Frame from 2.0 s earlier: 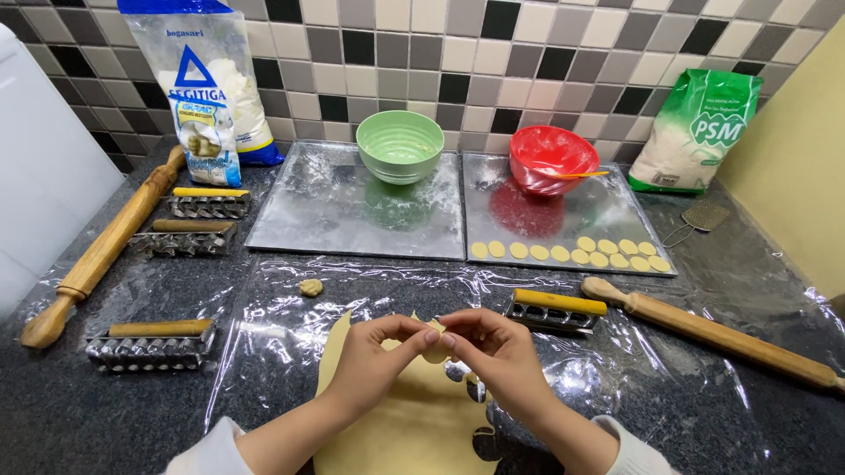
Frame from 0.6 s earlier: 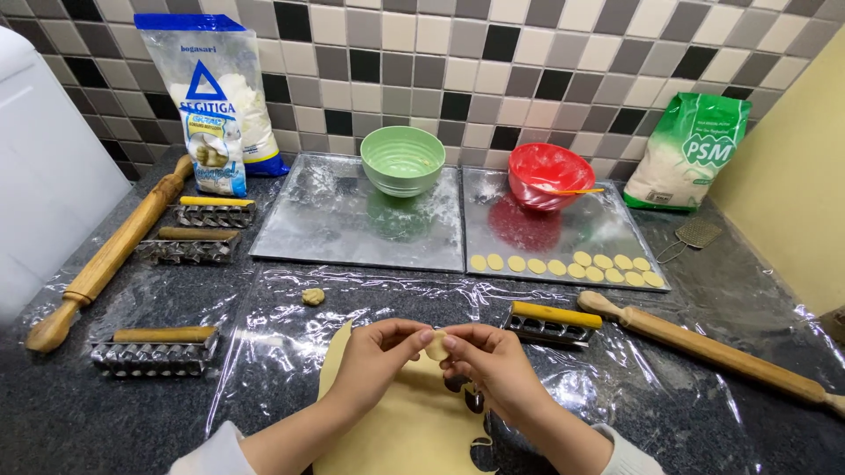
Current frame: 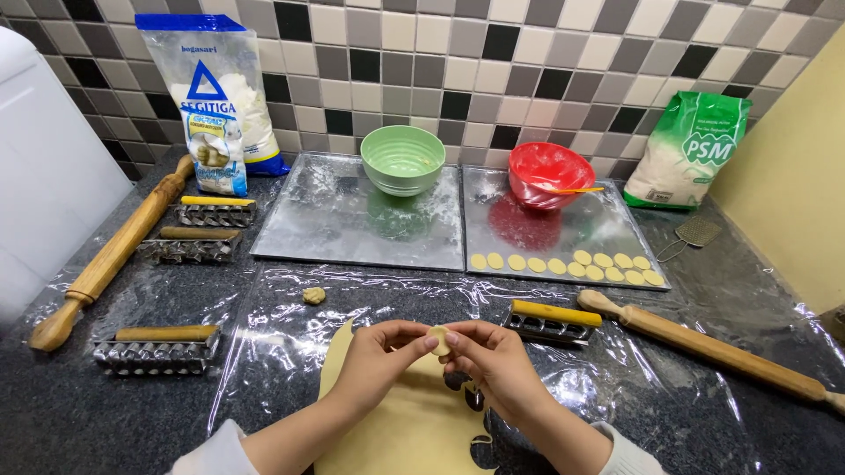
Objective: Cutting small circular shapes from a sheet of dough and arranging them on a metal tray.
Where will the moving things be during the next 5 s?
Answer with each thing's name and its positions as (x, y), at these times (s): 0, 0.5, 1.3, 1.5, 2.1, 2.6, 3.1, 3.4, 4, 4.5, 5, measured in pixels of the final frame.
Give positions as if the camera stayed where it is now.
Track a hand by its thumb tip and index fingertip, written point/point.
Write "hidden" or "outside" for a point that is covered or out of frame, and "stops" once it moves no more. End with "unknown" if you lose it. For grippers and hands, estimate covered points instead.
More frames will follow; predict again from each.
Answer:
small round dough disc: (440, 342) (440, 337) (437, 335) (439, 337) (435, 342) (435, 341) (437, 337) (435, 346) (433, 346) (496, 281) (563, 244)
left hand: (436, 340)/(436, 336) (425, 331)/(437, 328) (431, 342)/(429, 333) (430, 338)/(432, 339) (435, 338)/(437, 340) (433, 337)/(435, 336) (428, 335)/(435, 330) (426, 330)/(432, 347) (427, 333)/(432, 340) (403, 313)/(427, 325) (403, 312)/(428, 331)
right hand: (448, 337)/(440, 333) (451, 336)/(445, 326) (441, 344)/(437, 336) (442, 342)/(442, 338) (440, 350)/(434, 319) (441, 348)/(436, 324) (442, 343)/(438, 326) (443, 342)/(435, 336) (443, 342)/(436, 341) (503, 276)/(502, 280) (562, 239)/(565, 239)

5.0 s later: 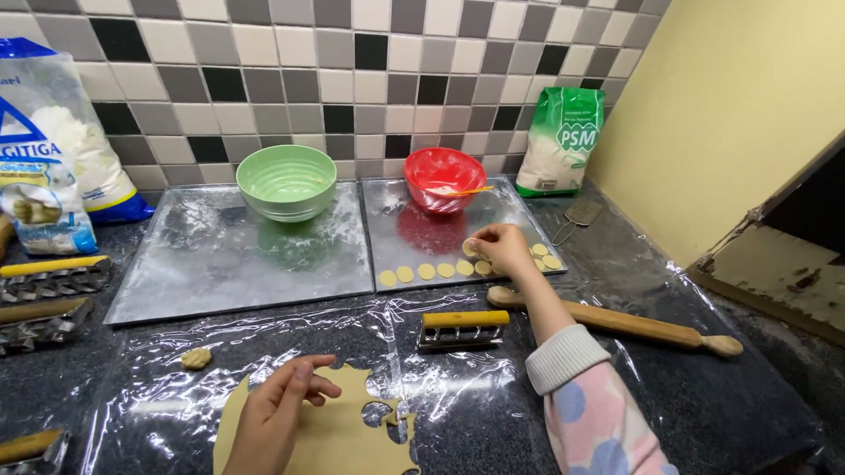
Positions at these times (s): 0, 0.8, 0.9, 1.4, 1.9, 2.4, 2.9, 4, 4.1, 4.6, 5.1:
metal dough cutter with yellow handle: (463, 330) (463, 330) (463, 330) (463, 330) (463, 330) (463, 330) (463, 330) (376, 369) (373, 382) stops
left hand: (304, 363)/(338, 376) (315, 369)/(336, 359) (314, 369)/(337, 359) (313, 368)/(339, 360) (315, 368)/(340, 359) (316, 366)/(342, 358) (318, 367)/(343, 358) (309, 388)/(321, 366) (298, 384)/(321, 363) (288, 381)/(319, 356) (291, 381)/(318, 355)
right hand: (469, 243)/(471, 242) (468, 248)/(474, 247) (476, 241)/(477, 240) (470, 248)/(469, 242) (473, 248)/(472, 248) (492, 250)/(466, 245) (501, 250)/(474, 257) (375, 366)/(374, 349) (370, 374)/(367, 362) (372, 376)/(368, 357) (364, 393)/(378, 372)

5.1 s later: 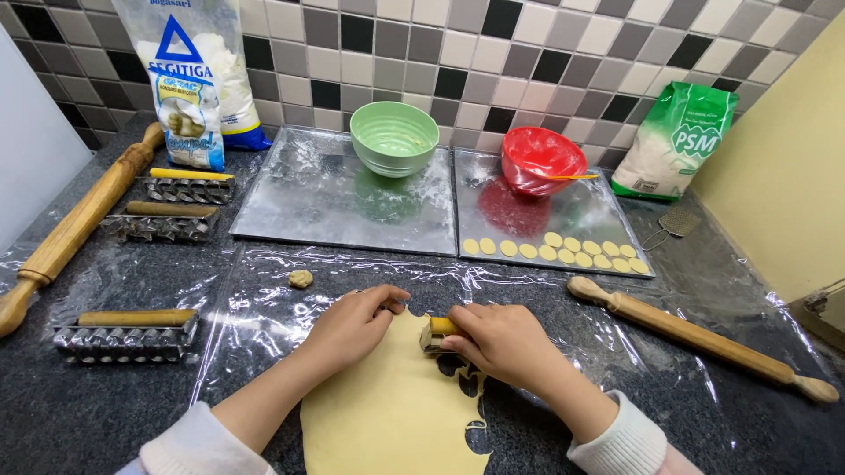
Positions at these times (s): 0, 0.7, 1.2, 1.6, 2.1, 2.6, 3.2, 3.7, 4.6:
metal dough cutter with yellow handle: (453, 336) (453, 337) (451, 338) (451, 340) (450, 341) (494, 303) (535, 311) stops
left hand: (382, 313)/(404, 298) (408, 359)/(412, 333) (413, 360)/(420, 332) (413, 361)/(420, 330) (413, 362)/(420, 330) (413, 355)/(410, 315) (421, 337)/(416, 314) (423, 336)/(418, 311) (421, 334)/(409, 321)
right hand: (445, 340)/(457, 326) (438, 340)/(463, 332) (437, 341)/(464, 332) (439, 343)/(469, 331) (438, 347)/(468, 334) (473, 296)/(483, 274) (445, 322)/(441, 314) (438, 334)/(441, 329) (435, 341)/(436, 329)

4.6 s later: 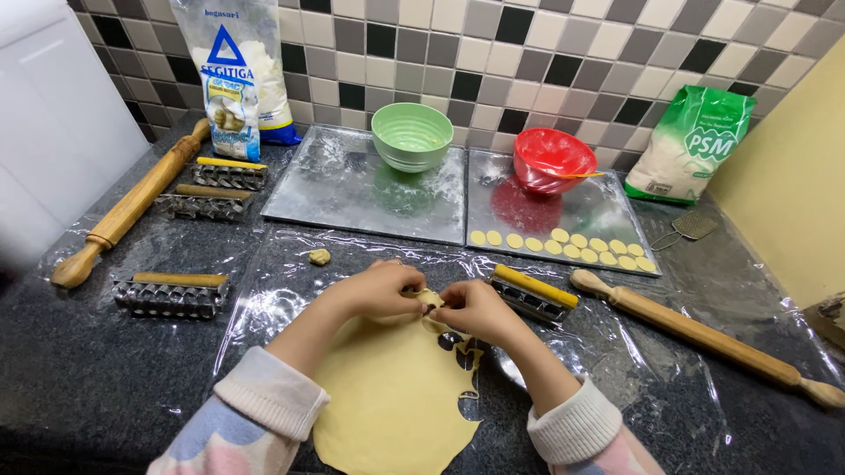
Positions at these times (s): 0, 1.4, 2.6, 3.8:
right hand: (436, 319)/(439, 310) (423, 327)/(425, 317) (434, 320)/(432, 300) (453, 304)/(444, 281)

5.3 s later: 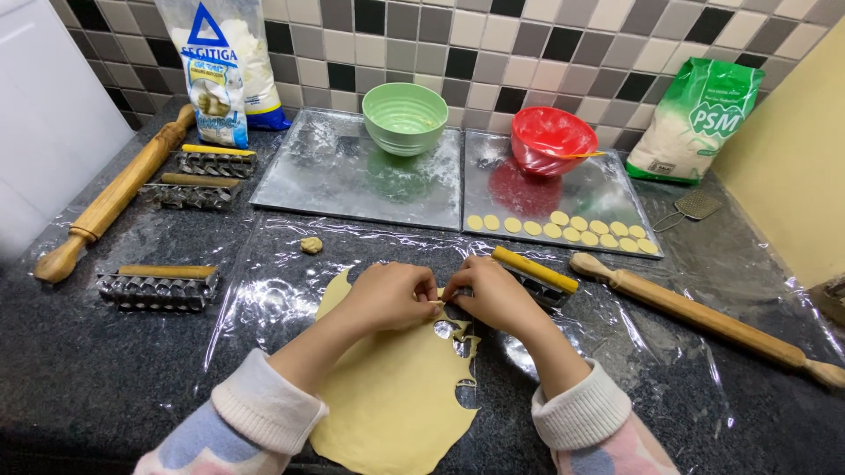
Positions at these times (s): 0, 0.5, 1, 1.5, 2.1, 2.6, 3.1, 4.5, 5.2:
small round dough disc: (438, 302) (436, 309) (440, 311) (447, 303) (458, 292) (461, 269) (463, 273) (448, 251) (447, 259)
left hand: (433, 309)/(428, 303) (419, 296)/(431, 289) (420, 320)/(418, 316) (426, 317)/(425, 317) (432, 317)/(436, 319) (457, 296)/(452, 276) (449, 292)/(449, 289) (448, 258)/(444, 248) (447, 263)/(449, 256)
right hand: (458, 300)/(451, 300) (433, 319)/(425, 290) (433, 318)/(431, 308) (439, 311)/(440, 304) (449, 296)/(449, 288) (452, 265)/(455, 256) (450, 283)/(450, 269) (462, 249)/(454, 242) (459, 253)/(456, 252)

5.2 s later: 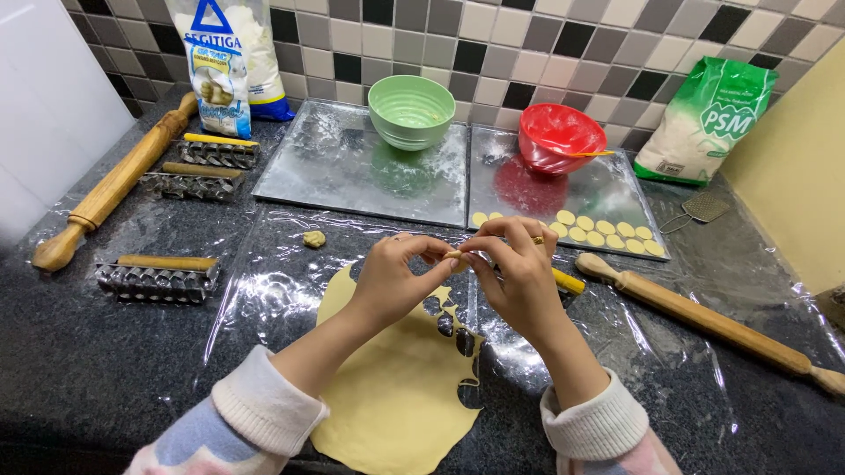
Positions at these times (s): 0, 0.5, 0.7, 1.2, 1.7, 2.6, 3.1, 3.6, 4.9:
left hand: (453, 261)/(455, 253) (456, 260)/(456, 254) (457, 261)/(457, 252) (459, 255)/(461, 240) (457, 257)/(463, 241) (453, 249)/(452, 242) (447, 247)/(450, 249) (448, 248)/(451, 251) (460, 257)/(458, 234)

